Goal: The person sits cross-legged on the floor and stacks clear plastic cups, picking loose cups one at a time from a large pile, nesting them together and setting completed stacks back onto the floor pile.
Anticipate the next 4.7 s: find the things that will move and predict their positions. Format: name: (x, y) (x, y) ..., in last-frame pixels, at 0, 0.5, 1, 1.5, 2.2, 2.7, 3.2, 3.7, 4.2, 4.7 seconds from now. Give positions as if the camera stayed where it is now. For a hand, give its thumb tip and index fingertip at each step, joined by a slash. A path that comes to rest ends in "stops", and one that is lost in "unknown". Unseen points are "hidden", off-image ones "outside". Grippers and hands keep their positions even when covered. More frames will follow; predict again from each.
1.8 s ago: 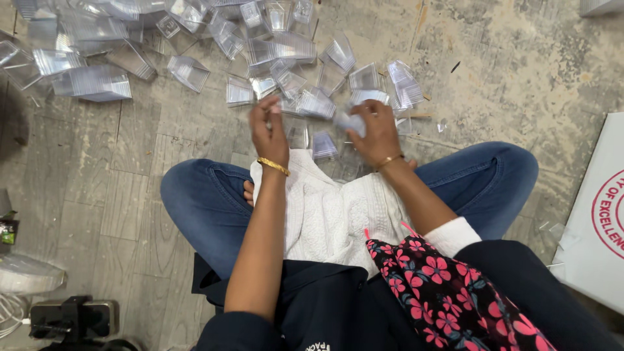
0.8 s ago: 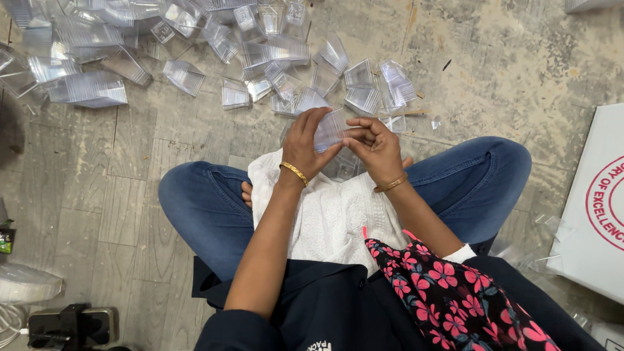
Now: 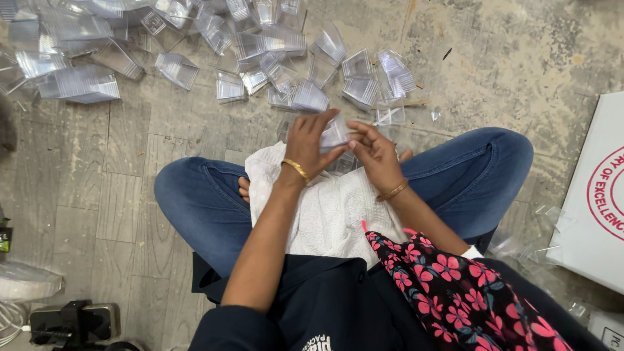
stack of clear plastic cups: (333, 133) (281, 116) (302, 113) (336, 153) (322, 152) (307, 136) (306, 125) (303, 121) (309, 145) (314, 145)
short stack of clear plastic cups: (360, 91) (355, 97) (363, 115) (350, 143) hidden hidden hidden hidden hidden hidden
short stack of clear plastic cups: (357, 65) (357, 65) (357, 65) (357, 65) (336, 122) hidden hidden hidden hidden hidden
clear plastic cup: (322, 71) (322, 71) (322, 71) (322, 71) (322, 71) (324, 76) (353, 90) (504, 118) (500, 131) hidden
left hand: (345, 147)/(333, 109) (258, 101)/(264, 88) (280, 103)/(289, 93) (334, 144)/(338, 124) (323, 131)/(322, 109) (297, 113)/(305, 109) (298, 109)/(306, 101) (295, 103)/(304, 95) (308, 112)/(317, 115) (311, 115)/(324, 114)
right hand: (359, 136)/(357, 122) (369, 103)/(363, 94) (378, 102)/(377, 99) (359, 132)/(352, 129) (348, 117)/(340, 117) (335, 76)/(333, 65) (373, 89)/(369, 78) (548, 127)/(541, 105) (529, 143)/(534, 129) (397, 101)/(385, 88)

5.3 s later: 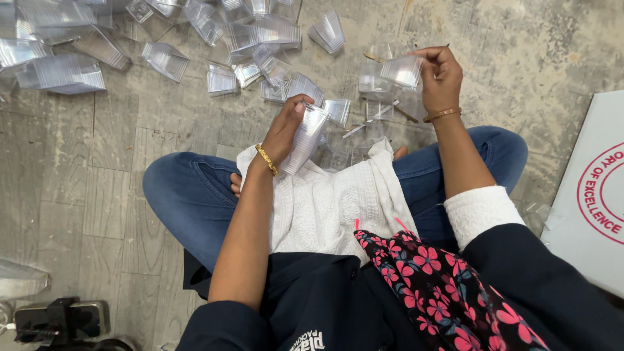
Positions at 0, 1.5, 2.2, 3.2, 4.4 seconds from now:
stack of clear plastic cups: (304, 138) (302, 109) (296, 126) hidden hidden
left hand: (299, 106)/(311, 104) (274, 91)/(279, 64) (263, 91)/(301, 82) (255, 115)/(280, 113) (273, 48)/(257, 27)
right hand: (422, 60)/(417, 54) (307, 156)/(319, 116) (291, 181)/(298, 109) unknown

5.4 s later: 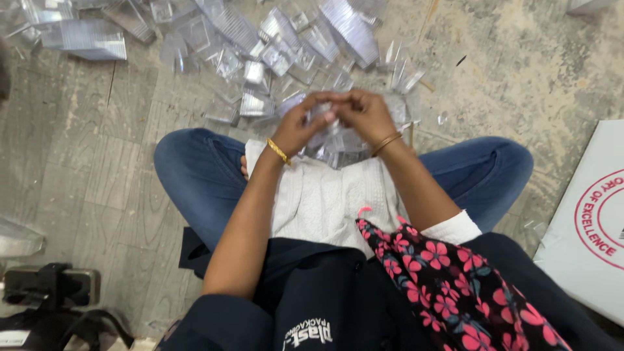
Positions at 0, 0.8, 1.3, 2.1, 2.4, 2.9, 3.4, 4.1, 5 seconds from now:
stack of clear plastic cups: (320, 119) (311, 117) (335, 134) (322, 134) (305, 124) (303, 124) (315, 148) (296, 124) (313, 130)
clear plastic cup: hidden hidden hidden hidden (365, 126) (360, 119) (334, 132) hidden hidden
left hand: (330, 115)/(334, 94) (309, 106)/(318, 84) (334, 134)/(341, 108) (324, 124)/(328, 97) (291, 96)/(306, 93) (297, 99)/(302, 96) (323, 130)/(332, 117) (281, 86)/(294, 90) (306, 102)/(317, 95)
right hand: (344, 106)/(342, 102) (333, 135)/(328, 125) (358, 127)/(356, 123) (348, 128)/(345, 124) (316, 134)/(332, 116) (376, 107)/(376, 108) (346, 127)/(345, 125) (382, 110)/(381, 96) (391, 52)/(385, 39)

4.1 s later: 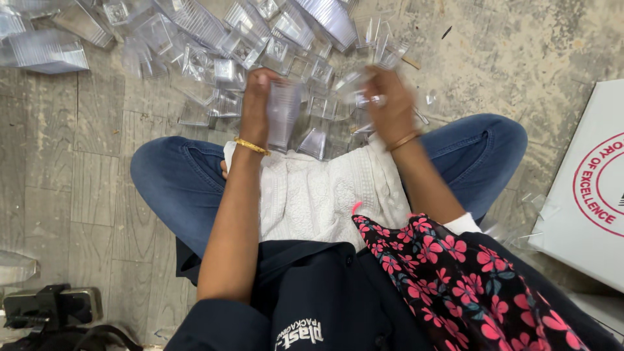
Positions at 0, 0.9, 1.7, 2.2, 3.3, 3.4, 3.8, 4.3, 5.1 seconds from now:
stack of clear plastic cups: (282, 115) (300, 120) (304, 126) (308, 132) (307, 127) (306, 126) (305, 106) (294, 93) (315, 147)
clear plastic cup: hidden (347, 71) (347, 71) (347, 71) (339, 62) (317, 78) hidden hidden hidden
left hand: (262, 78)/(276, 79) (290, 91)/(301, 83) (302, 102)/(309, 84) (304, 104)/(318, 101) (303, 98)/(307, 77) (304, 96)/(306, 72) (285, 81)/(293, 53) (259, 73)/(265, 44) (323, 126)/(324, 100)
right hand: (370, 91)/(368, 76) (374, 27)/(367, 13) (378, 64)/(376, 62) (387, 105)/(399, 98) (355, 58)/(349, 44) (335, 74)/(326, 65) (337, 93)/(333, 66) (315, 146)/(319, 95) (348, 129)/(334, 99)

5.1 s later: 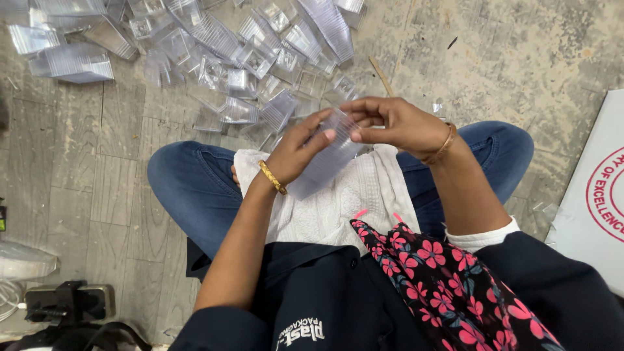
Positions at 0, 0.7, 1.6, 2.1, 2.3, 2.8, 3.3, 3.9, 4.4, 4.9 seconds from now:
stack of clear plastic cups: (324, 154) (307, 165) (331, 148) (289, 141) (291, 135) (293, 141) (312, 158) (331, 141) (503, 28) hidden
clear plastic cup: (343, 122) (509, 147) hidden hidden hidden hidden hidden hidden hidden hidden
clear plastic cup: hidden hidden hidden hidden (385, 119) (382, 116) (383, 95) hidden hidden hidden
left hand: (331, 134)/(333, 108) (314, 133)/(321, 117) (322, 125)/(324, 104) (254, 108)/(286, 93) (254, 99)/(283, 80) (261, 99)/(287, 90) (300, 115)/(324, 112) (309, 99)/(329, 91) (201, 135)/(176, 111) (224, 100)/(174, 75)
right hand: (356, 137)/(342, 107) (525, 171)/(545, 149) (368, 103)/(357, 106) (400, 108)/(400, 99) (564, 177)/(566, 175) (395, 128)/(384, 110) (391, 109)/(383, 101) (340, 171)/(340, 136) (480, 32)/(517, 10) (369, 45)/(367, 27)

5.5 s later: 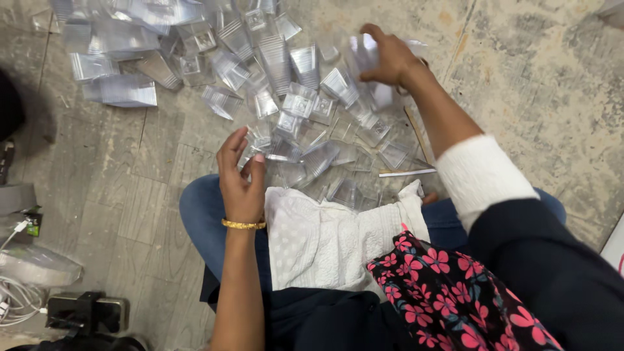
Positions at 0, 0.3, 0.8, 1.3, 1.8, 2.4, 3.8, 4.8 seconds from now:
tall stack of clear plastic cups: (371, 70) (376, 154) (359, 207) (347, 216) (391, 279) (383, 259) (361, 220) (393, 268)
short stack of clear plastic cups: hidden hidden hidden (383, 205) (423, 149) (388, 189) hidden hidden
left hand: (260, 156)/(243, 129) (324, 158)/(304, 118) (346, 170)/(312, 120) (337, 163)/(304, 114) (363, 189)/(369, 142) (362, 192)/(378, 164) (339, 172)/(312, 124) (380, 192)/(382, 156)
right hand: (358, 81)/(359, 22) (385, 144)/(393, 82) (366, 206)/(374, 158) (388, 222)/(394, 178) (425, 151)/(445, 121) (414, 191)/(420, 183) (353, 221)/(370, 174) (425, 174)/(458, 149)

